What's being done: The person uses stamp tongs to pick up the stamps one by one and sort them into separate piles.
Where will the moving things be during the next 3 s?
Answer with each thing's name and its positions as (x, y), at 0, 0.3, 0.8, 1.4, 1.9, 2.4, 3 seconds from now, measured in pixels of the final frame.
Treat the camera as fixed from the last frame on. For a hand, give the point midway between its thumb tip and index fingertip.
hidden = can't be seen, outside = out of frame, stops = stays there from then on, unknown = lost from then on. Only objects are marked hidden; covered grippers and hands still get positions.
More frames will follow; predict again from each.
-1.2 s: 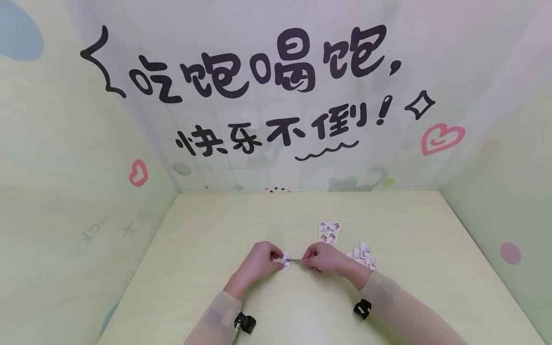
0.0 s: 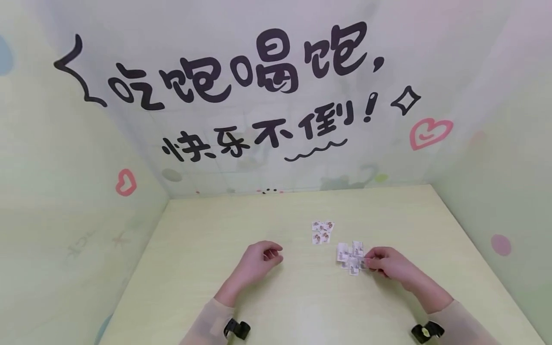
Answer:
metal stamp tongs: (361, 257) (385, 259) (384, 260) (384, 260) (391, 258) (400, 236) (397, 237)
small white and purple stamp: (343, 252) (368, 250) stops
left hand: (273, 253) (271, 253) (268, 250) (265, 251) (261, 250) (258, 248) (263, 248)
right hand: (354, 262) (378, 263) (378, 264) (378, 264) (385, 262) (392, 242) (389, 241)

